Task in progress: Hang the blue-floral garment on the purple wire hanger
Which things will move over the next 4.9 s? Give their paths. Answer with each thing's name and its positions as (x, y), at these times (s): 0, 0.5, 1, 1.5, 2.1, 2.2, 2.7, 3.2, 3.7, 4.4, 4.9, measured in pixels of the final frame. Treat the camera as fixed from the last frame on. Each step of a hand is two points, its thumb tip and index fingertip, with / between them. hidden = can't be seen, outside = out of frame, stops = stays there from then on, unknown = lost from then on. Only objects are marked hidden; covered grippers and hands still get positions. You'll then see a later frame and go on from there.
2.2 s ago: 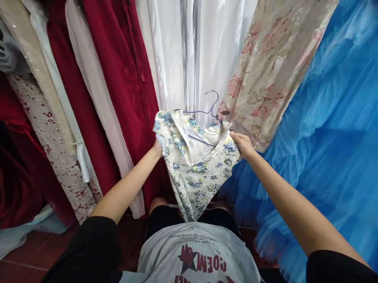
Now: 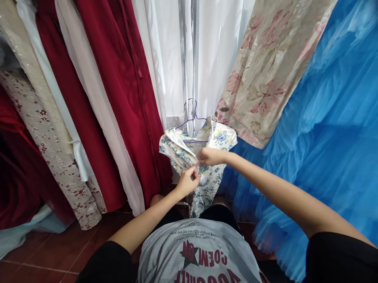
blue-floral white garment: (201, 165) (194, 160) (194, 167) (196, 166) (196, 160) (201, 164) (208, 180) (212, 181) (203, 176) (189, 167) (199, 162)
left hand: (199, 176)/(196, 179) (198, 193)/(202, 195) (197, 126)/(200, 123) (195, 124)/(196, 127) (158, 135)/(160, 137) (164, 145)/(164, 147) (205, 152)/(206, 154) (205, 172)/(205, 157) (182, 173)/(173, 174) (177, 132)/(176, 130) (165, 132)/(166, 131)
right hand: (199, 163)/(202, 164) (195, 131)/(203, 128) (198, 132)/(200, 127) (194, 126)/(198, 131) (200, 154)/(204, 156) (203, 157)/(206, 160) unknown

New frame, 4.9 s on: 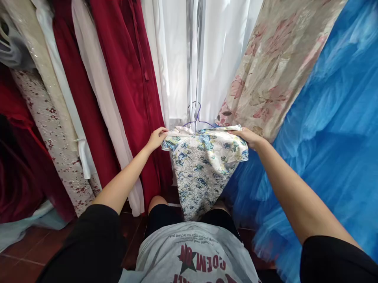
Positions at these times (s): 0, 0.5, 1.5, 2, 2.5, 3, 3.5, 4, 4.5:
blue-floral white garment: (200, 165) (200, 167) (193, 170) (188, 172) (186, 174) (191, 172) (193, 170) (192, 165) (190, 169)
purple wire hanger: (198, 123) (198, 123) hidden hidden (190, 132) (186, 130) stops
left hand: (168, 134)/(169, 133) (164, 141)/(164, 141) unknown
right hand: (225, 132)/(227, 133) (234, 126)/(225, 131) (219, 187)/(198, 170) (212, 164)/(204, 170) (190, 175)/(195, 185) (192, 178)/(193, 186) (193, 181)/(194, 189) (191, 130)/(189, 136) (193, 144)/(194, 149)

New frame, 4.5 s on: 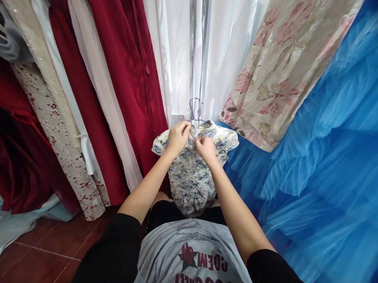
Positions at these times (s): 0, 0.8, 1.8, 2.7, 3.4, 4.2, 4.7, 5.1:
blue-floral white garment: (193, 167) (202, 174) (216, 196) (190, 166) (192, 167) (161, 185) (194, 156) (199, 168)
purple wire hanger: (194, 120) (194, 120) (194, 120) (194, 120) (194, 120) (171, 131) (199, 114) (200, 126)
left hand: (189, 125)/(192, 127) (185, 158)/(186, 157) (213, 193)/(212, 194) (157, 152)/(153, 151) (170, 118)/(167, 126) (198, 111)/(199, 119) (171, 133)/(178, 135) (193, 169)/(187, 163)
right hand: (196, 141)/(196, 146) (211, 161)/(210, 165) (224, 166)/(225, 168) (206, 131)/(209, 135) (223, 131)/(227, 134) (198, 153)/(200, 127) (223, 134)/(229, 124) (222, 153)/(220, 141)

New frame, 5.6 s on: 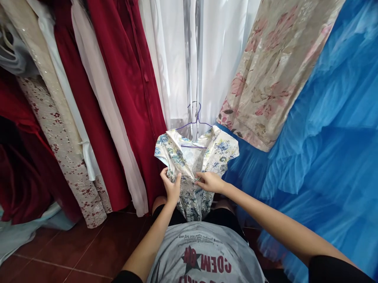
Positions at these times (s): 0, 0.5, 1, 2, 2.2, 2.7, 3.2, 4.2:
blue-floral white garment: (196, 169) (199, 167) (197, 166) (201, 161) (201, 158) (200, 168) (197, 156) (196, 192)
left hand: (179, 174)/(167, 168) (198, 186)/(197, 189) (200, 194)/(203, 195) (205, 200)/(208, 202) (212, 198)/(212, 197) (203, 128)/(205, 130) (158, 128)/(159, 127) (208, 157)/(210, 160)
right hand: (195, 183)/(197, 181) (197, 182)/(200, 184) (198, 145)/(203, 149) (208, 132)/(209, 132) (210, 129)/(211, 130) (200, 131)/(206, 126) (202, 153)/(199, 139) (198, 167)/(196, 169)

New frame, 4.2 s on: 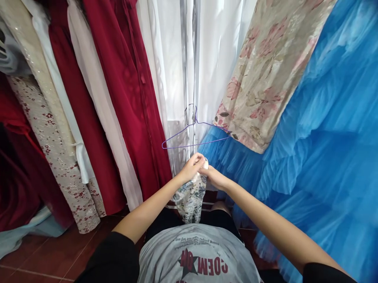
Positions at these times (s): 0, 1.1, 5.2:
blue-floral white garment: (193, 193) (190, 178) (179, 170)
right hand: (195, 168)/(193, 170) (211, 155)/(208, 143) (189, 181)/(195, 189)

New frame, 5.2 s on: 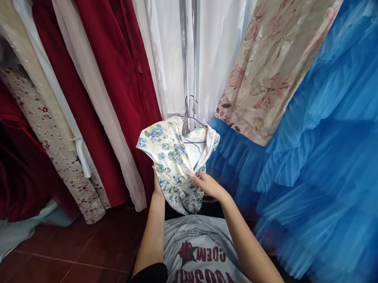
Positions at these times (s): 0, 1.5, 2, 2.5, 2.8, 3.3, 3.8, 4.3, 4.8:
blue-floral white garment: (180, 164) (187, 161) (191, 159) (188, 156) (193, 159) (191, 161) (199, 157) (198, 183) (209, 185)
left hand: (170, 163)/(180, 164) (169, 171)/(162, 168) (191, 188)/(190, 188) (200, 195)/(201, 195) (199, 183)/(200, 182) (180, 121)/(181, 124) unknown
right hand: (190, 175)/(196, 183) (197, 180)/(193, 183) (191, 181)/(187, 184) (197, 136)/(192, 143) (195, 129)/(191, 134) (193, 144)/(193, 149) (197, 158)/(196, 163) (197, 171)/(199, 171) (219, 162)/(216, 165)

